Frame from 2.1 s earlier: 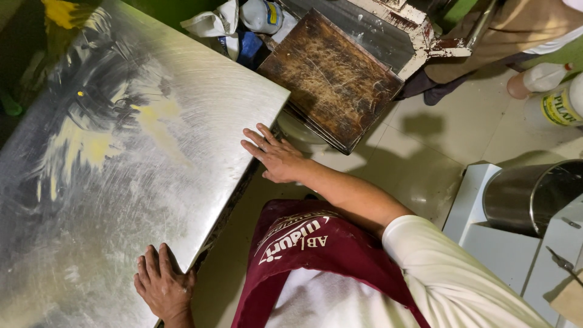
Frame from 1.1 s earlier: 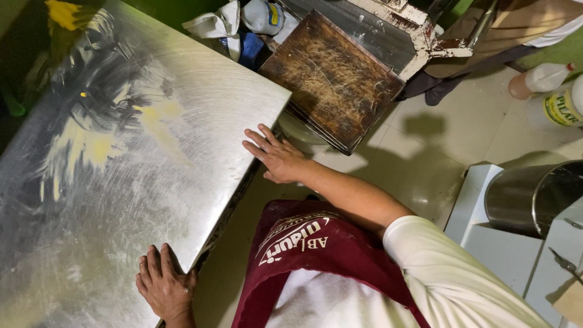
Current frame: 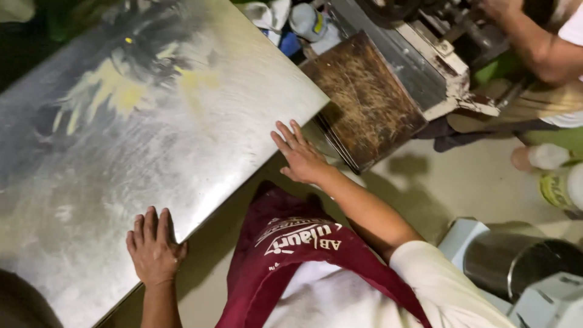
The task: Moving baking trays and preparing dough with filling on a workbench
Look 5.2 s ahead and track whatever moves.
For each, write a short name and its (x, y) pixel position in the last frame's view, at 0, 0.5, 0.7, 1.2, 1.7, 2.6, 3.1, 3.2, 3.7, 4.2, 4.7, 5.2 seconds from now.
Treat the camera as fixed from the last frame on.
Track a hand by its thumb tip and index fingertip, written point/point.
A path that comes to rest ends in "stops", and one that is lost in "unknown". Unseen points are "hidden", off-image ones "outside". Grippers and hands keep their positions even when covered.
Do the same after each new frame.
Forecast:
left hand: (184, 246)/(164, 211) (193, 238)/(162, 210) (184, 209)/(168, 187) (216, 161)/(212, 143) (214, 154)/(211, 137) (210, 154)/(210, 139) (209, 152)/(209, 139) stops
right hand: (283, 171)/(273, 132) (270, 140)/(271, 121) (262, 124)/(265, 101) stops

